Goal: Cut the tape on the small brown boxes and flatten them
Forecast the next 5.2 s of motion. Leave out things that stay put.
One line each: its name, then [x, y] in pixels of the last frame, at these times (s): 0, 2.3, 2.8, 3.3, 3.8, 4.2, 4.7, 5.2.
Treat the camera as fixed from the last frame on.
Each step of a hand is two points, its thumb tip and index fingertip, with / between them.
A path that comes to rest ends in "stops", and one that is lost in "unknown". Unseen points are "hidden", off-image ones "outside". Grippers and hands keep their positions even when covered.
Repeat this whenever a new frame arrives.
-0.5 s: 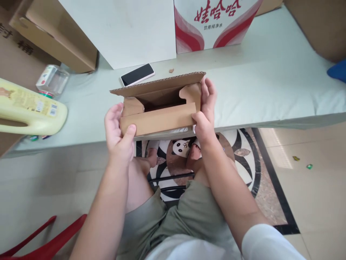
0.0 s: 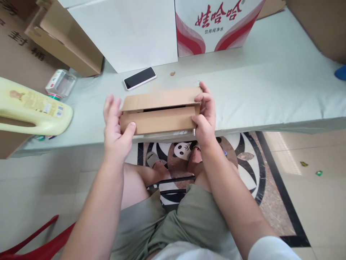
small brown cardboard box: [160, 112] [152, 84] [161, 89] [150, 94] [147, 92] stops
white utility knife: hidden hidden hidden hidden [193, 115] [191, 109] [172, 124] [167, 128]
right hand: [191, 112]/[191, 99] [171, 112]/[167, 93] [174, 106]/[171, 93] [164, 110]/[162, 97] [188, 121]/[193, 110] [195, 111]/[187, 100] [175, 126]/[176, 114] [168, 125]/[163, 122]

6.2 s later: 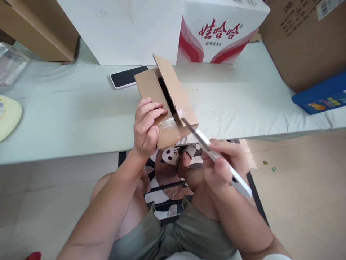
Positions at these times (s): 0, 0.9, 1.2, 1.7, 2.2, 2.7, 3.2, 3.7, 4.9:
small brown cardboard box: [165, 101] [158, 99] [158, 101] [162, 109] [143, 114] [152, 110] [223, 93] [322, 39] [254, 49]
white utility knife: [219, 159] [202, 107] stops
left hand: [156, 129]/[168, 114] [124, 110]/[122, 107] [125, 105]/[119, 105] [117, 108]/[118, 108] [95, 100]/[105, 102] [94, 92]/[105, 96] [87, 98]/[105, 99] [95, 95]/[110, 102] [23, 111]/[34, 114]
right hand: [217, 156]/[208, 148] [178, 129]/[180, 115] [179, 122]/[189, 109] [208, 111]/[202, 118] [198, 115]/[198, 116] [199, 112]/[198, 111] [244, 125]/[246, 135] [301, 75]/[311, 80] outside

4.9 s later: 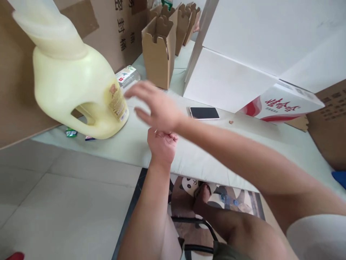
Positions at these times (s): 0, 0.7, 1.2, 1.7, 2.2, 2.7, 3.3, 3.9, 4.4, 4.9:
small brown cardboard box: [159, 52] [170, 85] [221, 146] [214, 144] [212, 145] [214, 146] [204, 141] [213, 116] [228, 134] [231, 140]
left hand: [156, 123]/[167, 129] [142, 127]/[146, 127] [214, 135]/[207, 127] [241, 136]/[215, 136] [244, 140]/[213, 125] [218, 135]/[227, 131] [210, 134]/[220, 126] [213, 125]/[211, 130] [219, 140]/[215, 143] [236, 142]/[231, 132]
right hand: [136, 115]/[120, 105] [202, 99]/[195, 96] [261, 162]/[298, 154] [278, 161]/[280, 152] [284, 167]/[271, 163] [273, 163]/[266, 163] [262, 159]/[257, 151] [269, 179]/[270, 155] [285, 179]/[283, 158] [280, 177]/[266, 162]

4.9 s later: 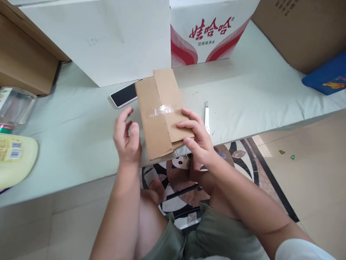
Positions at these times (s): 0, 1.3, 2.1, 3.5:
small brown cardboard box: [163, 113] [160, 123] [158, 123] [153, 111]
white utility knife: [207, 118] [206, 126] [184, 144] [193, 107]
left hand: [136, 122]/[136, 110] [141, 132]/[151, 115] [142, 133]/[153, 116] [107, 125]/[126, 117]
right hand: [182, 141]/[174, 128] [190, 157]/[212, 141] [185, 147]/[178, 145] [197, 117]/[190, 125]

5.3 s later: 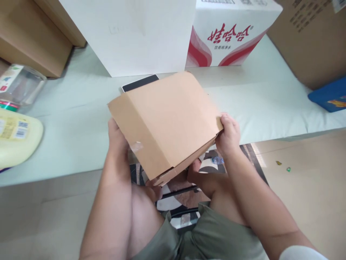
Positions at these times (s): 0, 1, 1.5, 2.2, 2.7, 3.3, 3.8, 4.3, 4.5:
small brown cardboard box: [165, 126] [158, 106] [205, 92] [277, 25] stops
small brown cardboard box: [37, 40] [37, 40] [37, 40] [37, 40] [37, 40] [37, 40] [26, 39] [65, 36] [83, 49]
right hand: [221, 113]/[216, 121] [211, 115]/[209, 122] [237, 114]/[238, 123] [273, 82]/[275, 76] [246, 95]/[245, 90] [129, 89]/[125, 87] outside [11, 15]/[19, 23] [27, 33]/[37, 45]

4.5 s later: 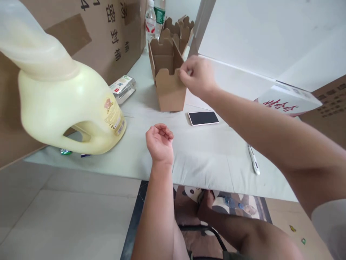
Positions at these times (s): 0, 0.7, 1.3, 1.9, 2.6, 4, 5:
small brown cardboard box: [169, 76] [215, 152] [207, 153] [209, 157] [192, 123] [211, 147] [203, 145]
white utility knife: [254, 160] [254, 160] [254, 160] [254, 160] [254, 160] [254, 160] [256, 152]
left hand: [151, 125]/[162, 129] [217, 133]/[212, 129] [251, 145]/[232, 141] [230, 142]/[240, 142] [213, 132]/[208, 130] [230, 148]/[223, 141] [246, 153]/[245, 144]
right hand: [181, 72]/[182, 80] [271, 173]/[271, 167] [283, 179]/[288, 165] [291, 179]/[277, 177] [277, 182]/[256, 157] [287, 182]/[269, 166] [249, 164]/[247, 160]

